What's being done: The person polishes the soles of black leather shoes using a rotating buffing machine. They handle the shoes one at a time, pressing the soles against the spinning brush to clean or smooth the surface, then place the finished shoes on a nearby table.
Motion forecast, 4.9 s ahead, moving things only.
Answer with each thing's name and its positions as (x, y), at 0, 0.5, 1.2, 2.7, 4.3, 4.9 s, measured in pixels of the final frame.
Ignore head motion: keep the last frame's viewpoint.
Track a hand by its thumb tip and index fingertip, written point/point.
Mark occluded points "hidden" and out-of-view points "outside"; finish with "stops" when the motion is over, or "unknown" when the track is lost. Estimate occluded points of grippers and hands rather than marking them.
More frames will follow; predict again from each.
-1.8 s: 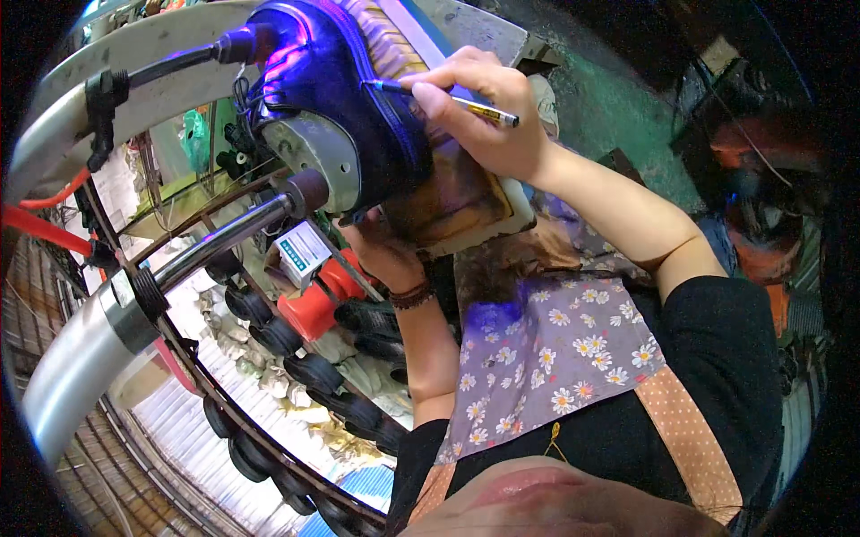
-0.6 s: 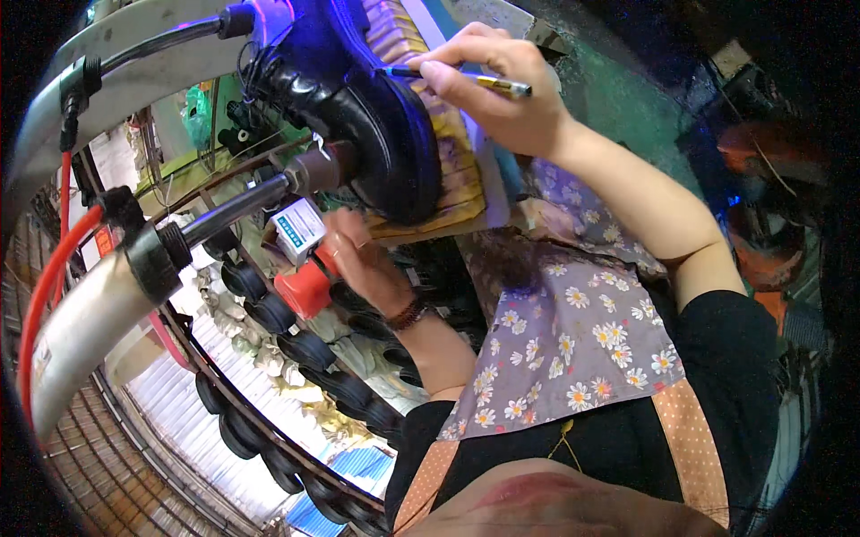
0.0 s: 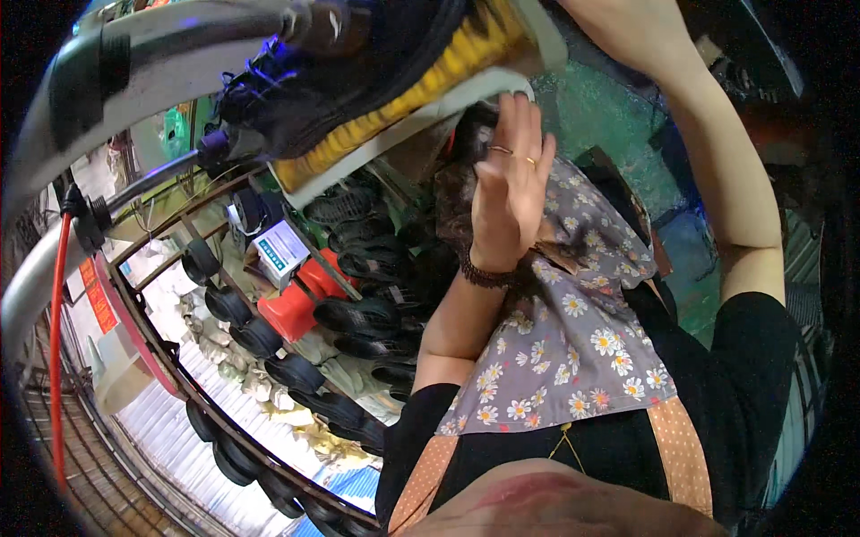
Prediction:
marking pen: (444, 96) (418, 103) (238, 142) hidden (525, 208) hidden
black leather shoe: (336, 74) (312, 106) (303, 64) hidden hidden hidden
black leather shoe: hidden hidden hidden hidden (401, 203) (539, 130)
black rubber sole: (383, 87) (368, 97) (375, 61) (325, 71) (352, 86) (370, 59)
rotating shoe clamp with padded platform: (410, 101) (404, 108) (387, 73) stops
left hand: (474, 192)/(495, 98) (404, 159)/(332, 150) (428, 145)/(347, 138) (392, 141)/(312, 154) (377, 245)/(422, 163) (328, 35)/(326, 33)
right hand: outside (402, 90)/(395, 74) (296, 177)/(264, 172) unknown

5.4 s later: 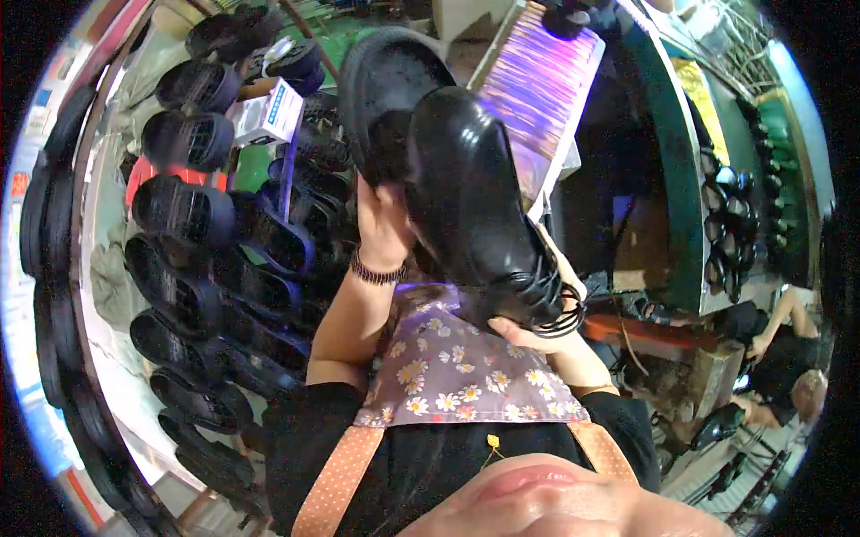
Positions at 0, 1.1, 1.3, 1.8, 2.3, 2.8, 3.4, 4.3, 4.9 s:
marking pen: hidden (537, 265) (572, 277) (582, 215) hidden hidden (630, 226) (553, 148) (607, 146)
black leather shoe: (484, 215) (454, 238) (469, 266) (513, 278) (526, 272) (485, 331) (518, 264) (530, 88) (549, 81)
black rubber sole: (390, 114) (423, 147) (462, 195) (514, 235) (484, 245) (487, 299) (510, 227) (529, 132) (565, 123)
left hand: (372, 173)/(389, 135) (454, 267)/(423, 195) (452, 298)/(447, 224) (488, 302)/(496, 234) (489, 300)/(462, 241) (435, 365)/(425, 278) (443, 309)/(421, 243) (458, 119)/(447, 103) (433, 120)/(430, 111)
right hand: (491, 327)/(532, 225) (478, 343)/(511, 260) (510, 325)/(536, 230) (543, 282)/(553, 204) (615, 277)/(599, 267) (562, 336)/(582, 305) (596, 227)/(622, 189) (493, 155)/(571, 117) (624, 141)/(609, 121)

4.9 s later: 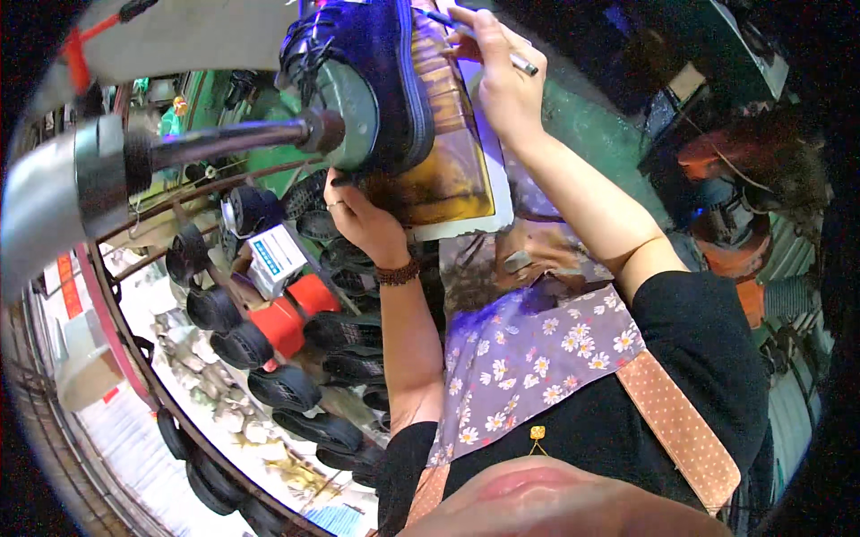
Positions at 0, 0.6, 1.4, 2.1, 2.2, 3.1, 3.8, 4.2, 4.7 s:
marking pen: (477, 39) (451, 67) (519, 65) (493, 103) (534, 103) (414, 110) (245, 139) (289, 131) hidden
black leather shoe: (352, 67) (333, 86) (329, 92) (349, 107) (366, 100) (316, 114) (313, 95) (307, 93) outside
black rubber sole: (414, 74) (397, 99) (367, 108) (404, 93) (407, 73) (368, 112) (371, 95) (374, 92) (328, 79)
rotating shoe clamp with padded platform: (437, 94) (417, 124) (381, 138) (425, 132) (430, 131) (401, 132) (355, 112) stops
left hand: (341, 182)/(340, 167) (320, 205)/(331, 202) (483, 176)/(471, 120) (371, 242)/(394, 206) (412, 239)/(434, 199) (400, 178)/(362, 183) (405, 171)/(346, 163) (405, 162)/(341, 159) (410, 150)/(330, 158)
right hand: (481, 17)/(453, 11) (452, 50)/(423, 44) (504, 38)/(479, 27) (498, 87)/(467, 91) (535, 82)/(500, 86) (396, 114)/(383, 95) (272, 191)/(262, 175) (299, 182)/(284, 149) (664, 6)/outside

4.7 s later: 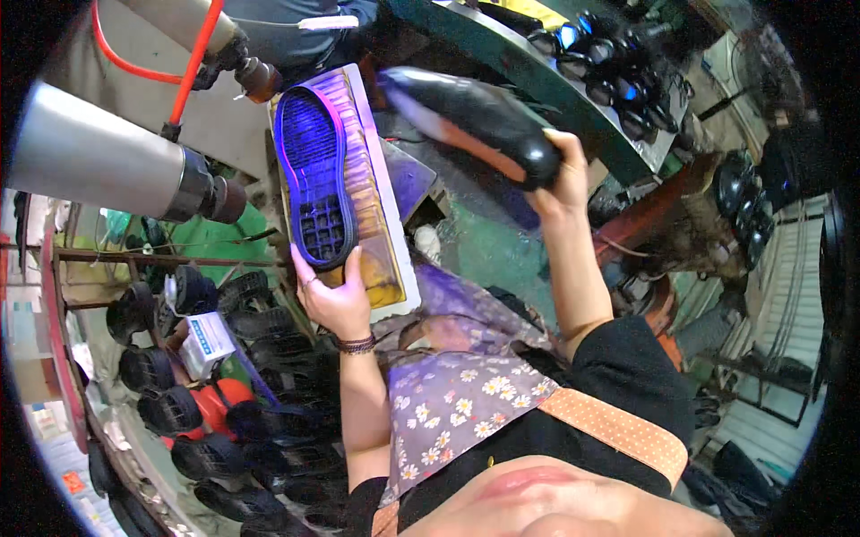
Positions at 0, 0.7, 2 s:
black leather shoe: (473, 125) (592, 74) hidden
black rubber sole: (313, 177) (304, 210) (314, 202)
left hand: (356, 248)/(292, 246) (342, 310)/(281, 297) (454, 263)/(396, 211)
right hand: (550, 128)/(533, 124) (628, 68)/(619, 64) (673, 162)/(677, 136)

